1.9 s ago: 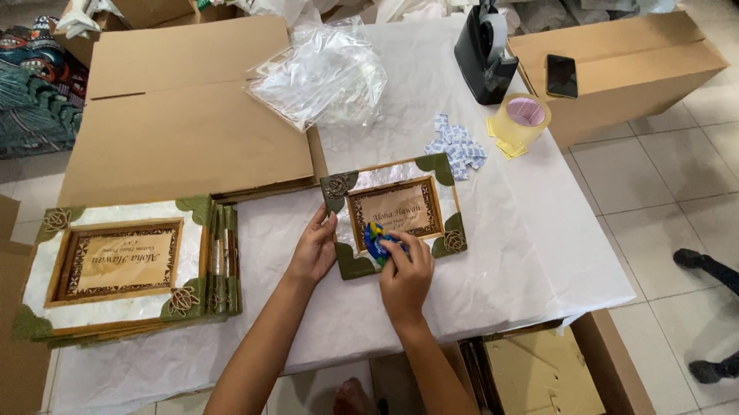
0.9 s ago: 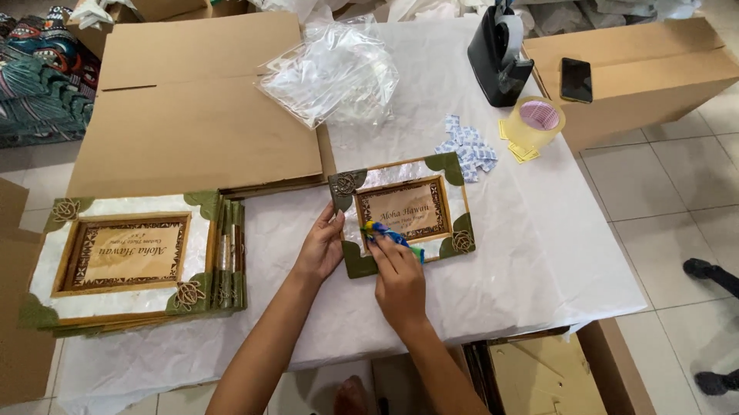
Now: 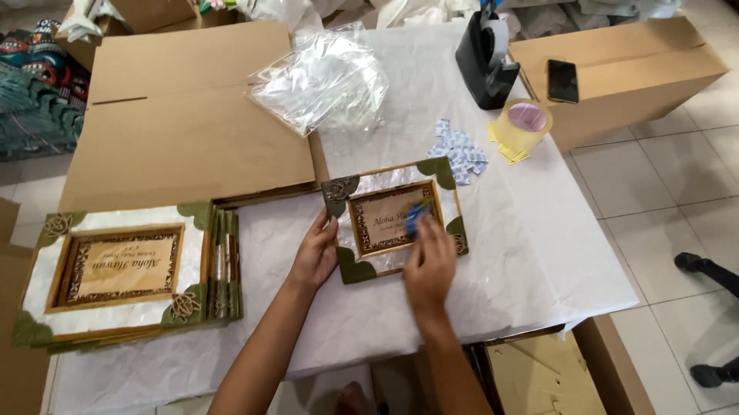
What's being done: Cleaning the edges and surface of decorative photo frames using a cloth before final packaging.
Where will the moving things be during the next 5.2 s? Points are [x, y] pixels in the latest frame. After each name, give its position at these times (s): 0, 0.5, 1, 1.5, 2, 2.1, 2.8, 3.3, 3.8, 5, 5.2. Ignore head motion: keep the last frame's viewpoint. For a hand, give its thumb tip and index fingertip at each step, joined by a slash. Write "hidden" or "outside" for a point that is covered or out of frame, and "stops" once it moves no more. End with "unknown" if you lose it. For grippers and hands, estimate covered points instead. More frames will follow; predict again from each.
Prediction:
blue, green and yellow cloth: [416, 218] [371, 232] [404, 205] [378, 213] [364, 207] [352, 210] [317, 224] [338, 271] [353, 264] [387, 254] [390, 252]
left hand: [336, 218]/[336, 197] [336, 216]/[334, 196] [336, 217]/[335, 197] [335, 217]/[334, 197] [335, 219]/[333, 198] [334, 218]/[334, 199] [318, 209]/[331, 208] [326, 213]/[335, 198] stops
right hand: [419, 244]/[415, 221] [372, 260]/[352, 241] [375, 227]/[396, 196] [395, 230]/[387, 218] [353, 237]/[347, 209] [350, 237]/[338, 217] [319, 245]/[318, 211] [360, 290]/[338, 262] [333, 290]/[338, 250] [350, 276]/[363, 238] [351, 273]/[363, 237]

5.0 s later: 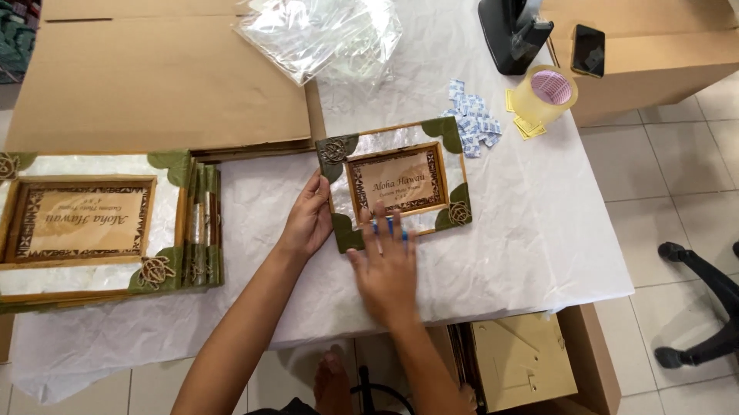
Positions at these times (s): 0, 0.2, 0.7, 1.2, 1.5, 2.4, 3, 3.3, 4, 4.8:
blue, green and yellow cloth: [388, 229] [392, 227] [434, 221] [416, 235] [449, 245] [418, 234] [405, 237] [377, 245] [387, 239] [445, 223]
left hand: [326, 176]/[333, 157] [326, 176]/[331, 154] [340, 189]/[333, 158] [341, 194]/[334, 163] stops
right hand: [345, 250]/[362, 210] [347, 247]/[363, 208] [402, 226]/[429, 194] [362, 242]/[393, 205] [404, 233]/[441, 206] [414, 262]/[400, 235] [416, 252]/[408, 230] [390, 259]/[376, 242] [379, 245]/[387, 232] [452, 232]/[439, 222]

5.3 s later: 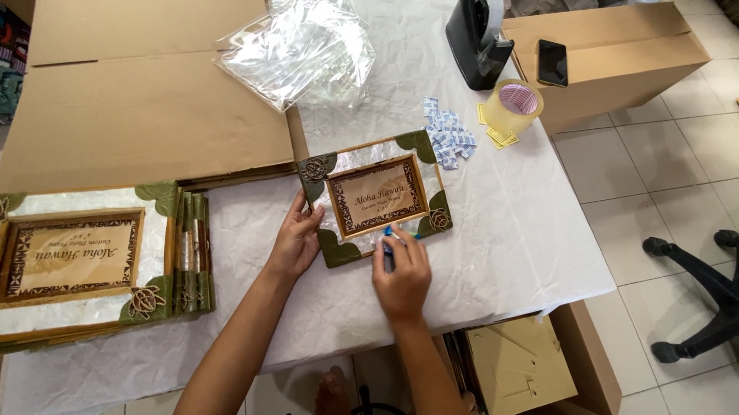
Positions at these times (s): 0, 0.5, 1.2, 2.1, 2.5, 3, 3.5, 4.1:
blue, green and yellow cloth: [389, 240] [382, 237] [405, 233] [418, 231] [425, 230] [387, 242] [395, 239] [419, 234]
right hand: [380, 245]/[383, 241] [385, 247]/[381, 234] [408, 242]/[401, 228] [415, 238]/[413, 226] [423, 234]/[426, 221] [393, 253]/[388, 235] [394, 245]/[396, 231] [421, 239]/[420, 223]

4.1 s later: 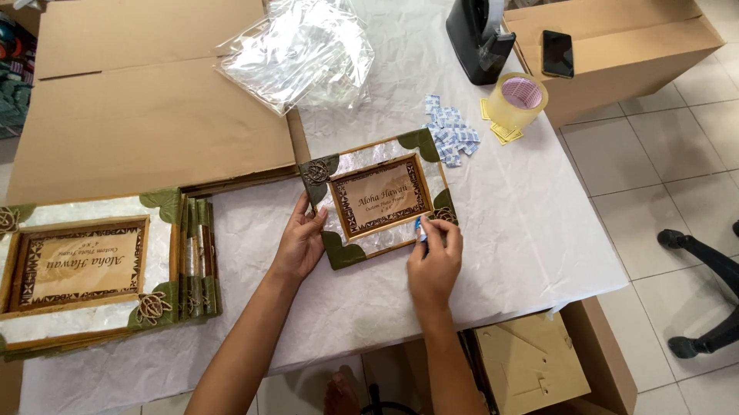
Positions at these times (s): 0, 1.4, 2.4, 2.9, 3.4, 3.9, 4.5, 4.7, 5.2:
blue, green and yellow cloth: [420, 232] [363, 259] [341, 268] [329, 239] [326, 213] [321, 232] [318, 206] [323, 210] [320, 234]
left hand: [326, 207]/[318, 177] [313, 203]/[319, 183] [313, 203]/[318, 182] [311, 202]/[316, 182] [313, 201]/[318, 182] [310, 199]/[315, 180] [311, 199]/[316, 183] [318, 202]/[318, 184] [319, 201]/[317, 183]
right hand: [422, 236]/[421, 221] [358, 265]/[349, 248] [348, 272]/[330, 257] [338, 252]/[323, 240] [338, 221]/[325, 206] [327, 243]/[315, 231] [323, 215]/[319, 198] [322, 222]/[316, 208] [326, 244]/[317, 232]

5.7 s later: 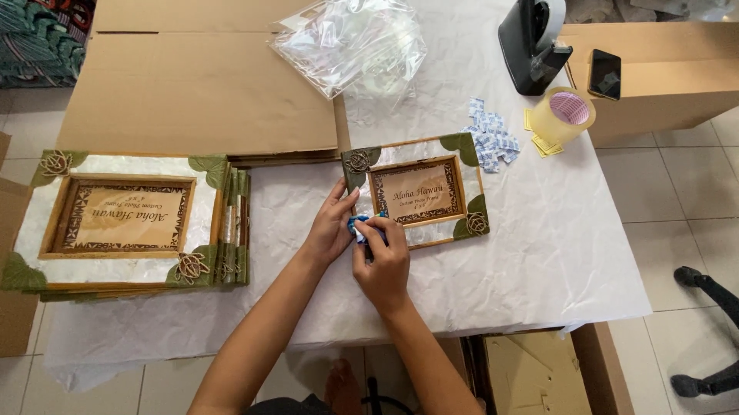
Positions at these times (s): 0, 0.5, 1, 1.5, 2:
blue, green and yellow cloth: [360, 226] [374, 198] [360, 209] [363, 184] [359, 207]
right hand: [362, 239]/[356, 222] [379, 208]/[378, 189] [362, 220]/[354, 207] [370, 193]/[367, 174] [362, 215]/[358, 203]

